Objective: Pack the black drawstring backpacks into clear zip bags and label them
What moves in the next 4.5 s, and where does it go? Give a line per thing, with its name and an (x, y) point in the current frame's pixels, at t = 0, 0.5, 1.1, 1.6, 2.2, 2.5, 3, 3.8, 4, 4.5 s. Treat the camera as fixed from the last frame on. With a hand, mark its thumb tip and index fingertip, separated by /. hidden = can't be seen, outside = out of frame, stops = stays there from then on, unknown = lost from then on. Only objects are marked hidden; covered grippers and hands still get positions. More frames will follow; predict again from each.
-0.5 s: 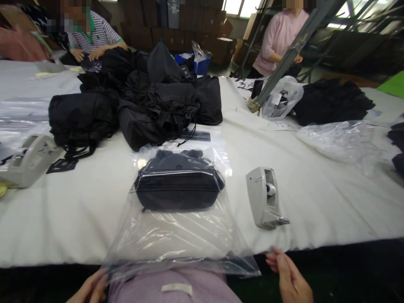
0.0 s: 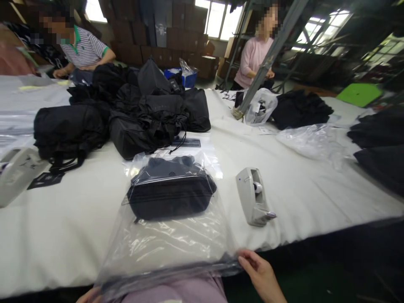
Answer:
clear zip bag: (170, 221) (172, 222) (175, 213) (175, 204) (173, 207) (172, 196) (172, 191) stops
right hand: (239, 257)/(236, 253) (259, 249)/(252, 245) (191, 214)/(185, 220) (222, 206)/(215, 212) (215, 247)/(208, 247) (211, 212)/(211, 217) (210, 186)/(212, 188) (224, 175)/(223, 182) (236, 171)/(229, 175) (198, 204)/(194, 196)

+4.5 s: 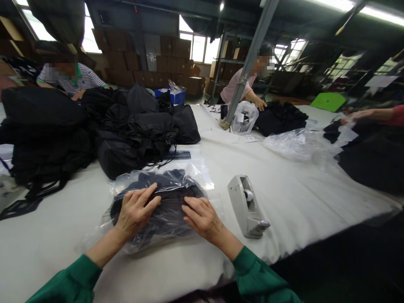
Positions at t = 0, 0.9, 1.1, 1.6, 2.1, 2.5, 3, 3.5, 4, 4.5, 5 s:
clear zip bag: (158, 208) (155, 210) (155, 211) (153, 213) (158, 209) (154, 208) (148, 206) (151, 204) (149, 205) stops
left hand: (154, 203)/(161, 198) (155, 207)/(168, 200) (154, 208)/(168, 202) (155, 208)/(167, 201) (155, 204)/(168, 199) (156, 204)/(167, 198) (155, 204)/(166, 198) (156, 204)/(166, 198) (158, 204)/(166, 196) (122, 210)/(119, 200) (113, 206)/(119, 190)
right hand: (186, 218)/(181, 209) (271, 216)/(265, 220) (262, 215)/(258, 221) (271, 245)/(269, 248) (268, 252)/(268, 257) (190, 226)/(192, 229) (182, 195)/(188, 195) (186, 192)/(186, 177) (175, 206)/(168, 177) (164, 200)/(157, 179) (164, 200)/(157, 180)

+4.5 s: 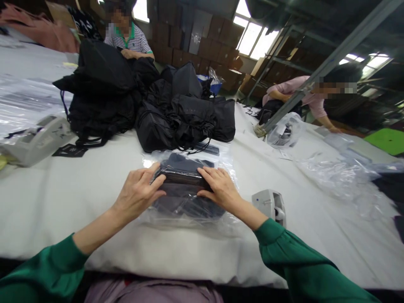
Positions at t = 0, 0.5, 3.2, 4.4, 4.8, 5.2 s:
clear zip bag: (187, 190) (189, 190) (173, 188) (200, 189) stops
black drawstring backpack: (187, 189) (189, 188) (176, 187) (198, 189) (199, 189) (201, 189)
left hand: (162, 188)/(164, 177) (156, 181)/(166, 168) (162, 183)/(162, 171) stops
right hand: (199, 192)/(198, 169) (199, 191)/(198, 170) (290, 292)/(283, 290) (167, 182)/(175, 181) (171, 179)/(166, 168) (177, 164)/(182, 163)

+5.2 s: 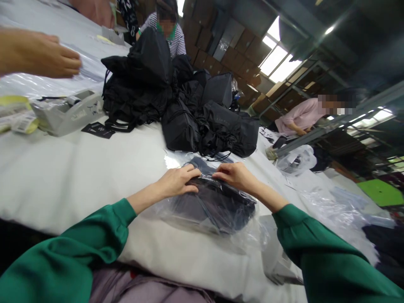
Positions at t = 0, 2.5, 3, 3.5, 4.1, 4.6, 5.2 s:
clear zip bag: (211, 199) (185, 207) stops
black drawstring backpack: (213, 199) (186, 202) stops
yellow label backing strip: hidden (7, 88) (26, 85) (183, 156) (197, 209) (192, 206) (189, 228)
white barcode label: hidden hidden hidden hidden (235, 214) (233, 230) (230, 229)
left hand: (197, 189)/(199, 177) (29, 87)/(29, 86) outside (183, 158)/(183, 162) (240, 224)/(236, 213) (221, 229)/(234, 238) (219, 232)/(214, 243)

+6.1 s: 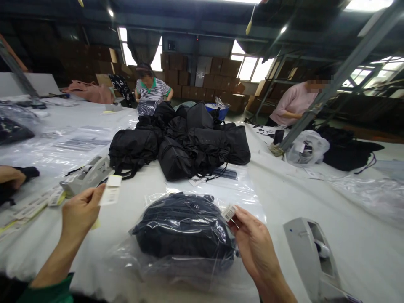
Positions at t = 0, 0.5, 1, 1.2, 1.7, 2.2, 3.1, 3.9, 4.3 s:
clear zip bag: (183, 237) (183, 237) (183, 237) (183, 237) (193, 251) (199, 242) stops
black drawstring backpack: (183, 230) (183, 230) (183, 230) (183, 230) (193, 251) (199, 244) stops
yellow label backing strip: (111, 190) (127, 212) (121, 206) stops
white barcode label: (229, 213) (218, 210) (220, 208) (216, 207) (238, 216) (214, 213) (206, 191) (205, 198) (207, 191)
left hand: (105, 190)/(103, 197) (122, 197)/(122, 203) (105, 189)/(99, 184) (123, 199)/(122, 191) (153, 241)/(158, 228) (204, 201)/(203, 209) (202, 200)/(203, 198) (203, 202)/(200, 203) (204, 193)/(203, 195)
right hand: (236, 208)/(230, 207) (223, 206)/(221, 204) (223, 206)/(223, 204) (223, 208)/(218, 204) (248, 220)/(239, 212) (226, 220)/(211, 213) (219, 204)/(208, 188) (219, 205)/(213, 196) (209, 187)/(210, 191)

